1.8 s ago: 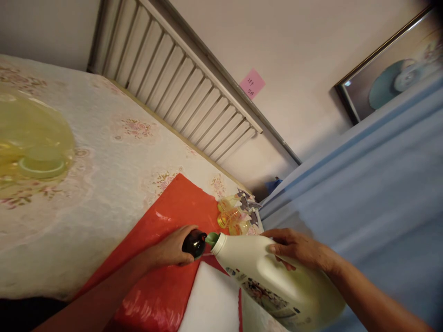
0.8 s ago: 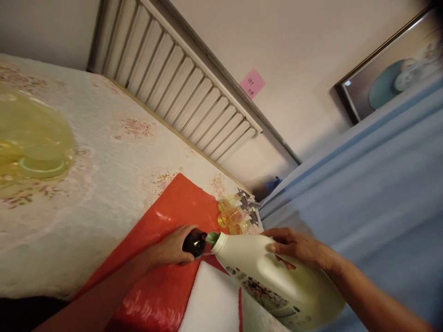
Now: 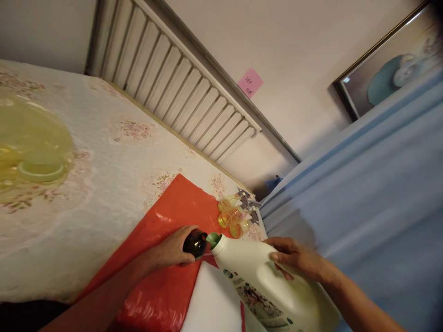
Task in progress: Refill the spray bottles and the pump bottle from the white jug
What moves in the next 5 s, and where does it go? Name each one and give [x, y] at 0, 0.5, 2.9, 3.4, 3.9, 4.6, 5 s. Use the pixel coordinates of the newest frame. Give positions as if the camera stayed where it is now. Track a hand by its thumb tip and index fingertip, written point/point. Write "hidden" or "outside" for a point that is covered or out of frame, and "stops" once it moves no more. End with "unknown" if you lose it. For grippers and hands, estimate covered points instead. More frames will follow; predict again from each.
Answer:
white detergent jug: [271, 284] [253, 252] [183, 219] stops
dark round pump bottle: [195, 243] [194, 244] [193, 268] [196, 267] stops
black pump head with tube: hidden hidden [229, 247] [227, 246] [237, 250] [249, 239] [215, 256]
left hand: [190, 259]/[200, 232] [189, 262]/[199, 228] [185, 282]/[193, 244] [195, 280]/[196, 245] [197, 278]/[198, 247] stops
right hand: [270, 256]/[261, 256] [268, 243]/[268, 240] [228, 248]/[228, 259] [223, 241]/[222, 241] [235, 241]/[232, 240] [243, 245]/[241, 243] [215, 265]/[211, 252]

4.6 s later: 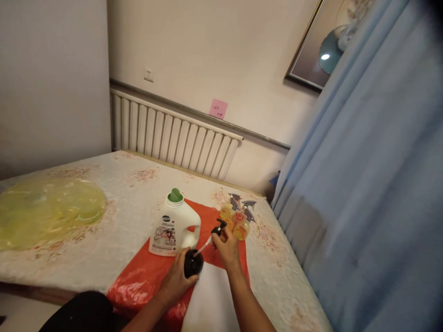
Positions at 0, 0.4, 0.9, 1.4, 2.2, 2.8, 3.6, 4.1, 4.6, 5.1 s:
black pump head with tube: [219, 229] [196, 248] stops
right hand: [213, 234]/[213, 233] [197, 255]/[193, 246] [196, 257]/[194, 250] [192, 259]/[195, 249] [197, 257]/[193, 254] [194, 260]/[195, 247] [196, 259]/[194, 252] stops

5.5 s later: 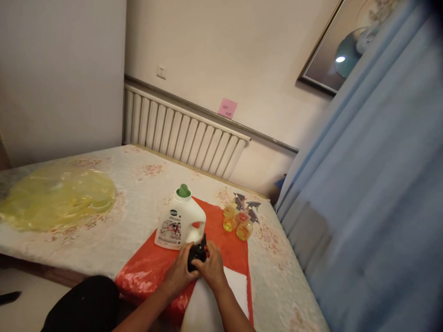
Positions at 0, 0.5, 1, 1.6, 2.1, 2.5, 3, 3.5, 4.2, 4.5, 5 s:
dark round pump bottle: [196, 258] [194, 258] [209, 244] [226, 244] stops
black pump head with tube: [204, 242] [203, 241] [223, 229] [235, 229] stops
left hand: [197, 268]/[194, 243] [173, 269]/[174, 254] [152, 269]/[154, 263] [145, 263]/[149, 262] [153, 250]/[155, 252] [151, 249]/[154, 253] [150, 251]/[155, 251] [151, 250]/[156, 248] [155, 249]/[156, 247] [155, 248]/[156, 248] [148, 257]/[151, 257]
right hand: [196, 261]/[199, 246] [188, 271]/[196, 249] [206, 248]/[214, 234] [225, 243]/[233, 234] [209, 237]/[209, 228] [198, 226]/[197, 224] [192, 234]/[195, 229] [197, 241]/[200, 229] [225, 276]/[221, 271] [224, 280]/[220, 274] [223, 279]/[218, 274]

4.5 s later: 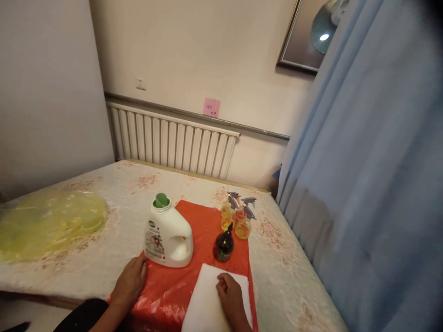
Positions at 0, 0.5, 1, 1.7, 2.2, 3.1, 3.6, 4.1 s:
left hand: [147, 263]/[149, 262] [139, 273]/[143, 272] [145, 297]/[149, 296] [146, 330]/[144, 326] [147, 328]/[144, 329] [151, 331]/outside [149, 319]/[144, 324] [154, 300]/[150, 298]

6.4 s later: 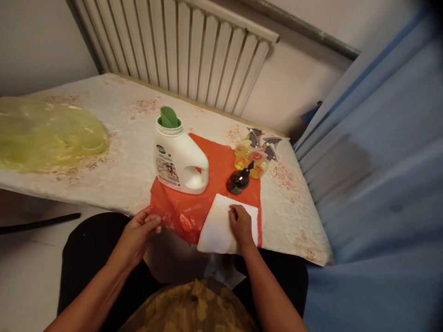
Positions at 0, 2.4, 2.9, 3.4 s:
dark round pump bottle: [238, 182] [236, 181] [238, 180] [228, 196]
right hand: [233, 212]/[229, 207] [231, 181]/[244, 174] [235, 180]/[247, 171] [228, 199]/[239, 179]

